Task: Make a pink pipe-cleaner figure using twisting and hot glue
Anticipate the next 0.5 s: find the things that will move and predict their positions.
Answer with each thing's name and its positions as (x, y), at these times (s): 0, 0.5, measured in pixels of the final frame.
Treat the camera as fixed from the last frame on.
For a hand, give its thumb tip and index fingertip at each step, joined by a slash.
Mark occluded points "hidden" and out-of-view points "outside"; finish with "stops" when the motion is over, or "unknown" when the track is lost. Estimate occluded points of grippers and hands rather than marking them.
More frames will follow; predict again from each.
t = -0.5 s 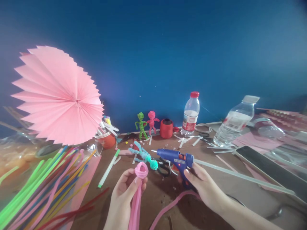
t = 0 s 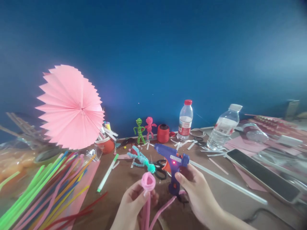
pink pipe-cleaner figure with ball head: (148, 190) (162, 209)
blue hot glue gun: (174, 161) (163, 168)
left hand: (153, 190)/(150, 182) (164, 214)/(162, 201)
right hand: (174, 172)/(172, 163) (164, 185)/(162, 168)

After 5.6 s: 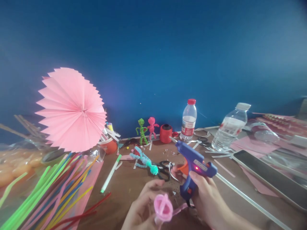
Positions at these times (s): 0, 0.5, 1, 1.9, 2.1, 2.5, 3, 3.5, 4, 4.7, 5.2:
pink pipe-cleaner figure with ball head: (163, 210) (141, 183) (144, 185) (145, 185) (145, 185) (144, 185) (144, 185) (144, 185) (143, 185) (144, 188) (145, 189)
blue hot glue gun: (196, 166) (184, 179) (175, 183) (178, 185) (182, 188) (182, 186) (182, 185) (181, 183) (182, 183) stops
left hand: (163, 217)/(165, 206) (142, 182)/(140, 177) (144, 186)/(143, 179) (143, 185)/(142, 178) (143, 184)/(142, 179) (144, 183)/(143, 180) (143, 184)/(142, 179) (144, 185)/(143, 178) (144, 185)/(145, 178) (144, 187)/(146, 183) (145, 186)/(146, 183)
right hand: (187, 169)/(180, 164) (189, 196)/(181, 199) (181, 206)/(180, 207) (182, 206)/(180, 199) (183, 209)/(181, 193) (183, 206)/(181, 199) (182, 202)/(187, 203) (181, 198)/(182, 188) (183, 199)/(181, 191) (182, 202)/(183, 188) (180, 200)/(184, 190)

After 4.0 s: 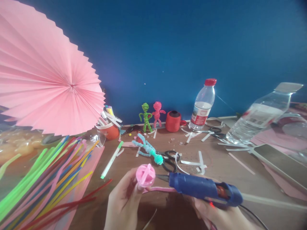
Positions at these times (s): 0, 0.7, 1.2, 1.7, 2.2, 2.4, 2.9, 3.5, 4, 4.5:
pink pipe-cleaner figure with ball head: (145, 178) (145, 180) (146, 181) (147, 182) (142, 181) (137, 177) (131, 173) (132, 177) (138, 189) (138, 194)
blue hot glue gun: (204, 188) (205, 189) (206, 189) (206, 190) (206, 189) (209, 189) (192, 158) (205, 166) stops
single pink pipe cleaner: (164, 189) (164, 189) (164, 189) (164, 189) (164, 189) (164, 189) (164, 189) outside hidden hidden
left hand: (146, 177)/(147, 169) (145, 180)/(147, 174) (147, 180)/(148, 175) (147, 179)/(149, 178) (143, 179)/(145, 182) (139, 173)/(143, 176) (131, 165)/(131, 162) (130, 164)/(131, 164) (137, 173)/(137, 169) (141, 175)/(133, 170)
right hand: (194, 199)/(189, 185) (191, 201)/(191, 182) (190, 199)/(192, 185) (194, 200)/(190, 187) (193, 198)/(188, 197) (195, 195)/(194, 198) (208, 165)/(203, 157) (198, 217)/(184, 219) outside (156, 171)/(155, 179)

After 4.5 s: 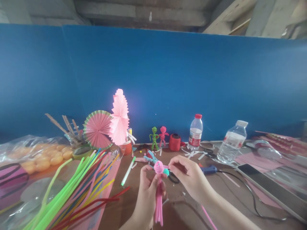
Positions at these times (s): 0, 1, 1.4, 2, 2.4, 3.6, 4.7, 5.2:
pink pipe-cleaner figure with ball head: (159, 185) (165, 189) stops
single pink pipe cleaner: (205, 212) (203, 209) (204, 210) (214, 223) (214, 225) (200, 178) (200, 179) (169, 173)
left hand: (161, 172)/(154, 170) (165, 176)/(162, 174) (166, 177)/(161, 175) (166, 176)/(164, 175) (166, 177)/(163, 176) (166, 177)/(164, 174) (167, 175)/(163, 176) (167, 172)/(163, 173)
right hand: (171, 166)/(171, 170) (172, 169)/(169, 174) (173, 169)/(170, 174) (175, 170)/(169, 175) (174, 171)/(169, 176) (175, 171)/(170, 174) (173, 172)/(169, 177) (172, 172)/(170, 176)

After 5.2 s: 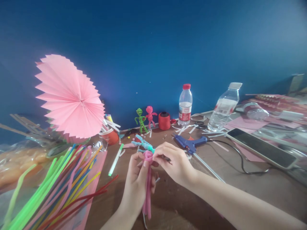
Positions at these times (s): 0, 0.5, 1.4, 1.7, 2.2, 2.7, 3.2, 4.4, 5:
pink pipe-cleaner figure with ball head: (148, 177) (148, 177) (148, 177) (147, 177) (148, 177) (148, 177) (148, 173) (146, 171) (144, 172)
single pink pipe cleaner: (153, 158) (157, 154) (153, 158) (154, 158) (154, 159) (155, 158) (155, 158) (160, 165) (158, 180)
left hand: (150, 158)/(146, 160) (149, 159)/(145, 161) (149, 159)/(145, 160) (149, 159)/(145, 159) (149, 160)/(146, 162) (149, 160)/(146, 159) (150, 159)/(145, 159) (144, 166)/(145, 156) (143, 174)/(146, 161)
right hand: (157, 156)/(154, 161) (160, 157)/(153, 158) (160, 158)/(153, 161) (160, 158)/(153, 162) (160, 156)/(154, 160) (159, 158)/(158, 156) (160, 158)/(158, 156) (166, 169)/(161, 164) (175, 174)/(168, 187)

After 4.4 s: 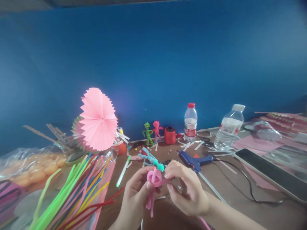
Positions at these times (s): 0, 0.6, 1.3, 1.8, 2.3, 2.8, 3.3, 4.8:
pink pipe-cleaner figure with ball head: (153, 185) (152, 187) (152, 195) (152, 197) (150, 196) (154, 204) (153, 202) (152, 198)
single pink pipe cleaner: (166, 181) (164, 195) (182, 186) (183, 184) (181, 205) (166, 193) (166, 195) (166, 192)
left hand: (152, 181)/(153, 171) (152, 188)/(154, 177) (154, 182)/(159, 180) (149, 188)/(157, 183) (148, 185)/(155, 181) (150, 191)/(158, 182) (151, 183)/(157, 186) (155, 182)/(158, 181)
right hand: (171, 186)/(167, 182) (178, 192)/(171, 201) (175, 185)/(176, 188) (169, 186)/(177, 177) (169, 184)/(175, 191) (167, 199)/(172, 196) (166, 194)/(172, 199) (164, 187)/(167, 189)

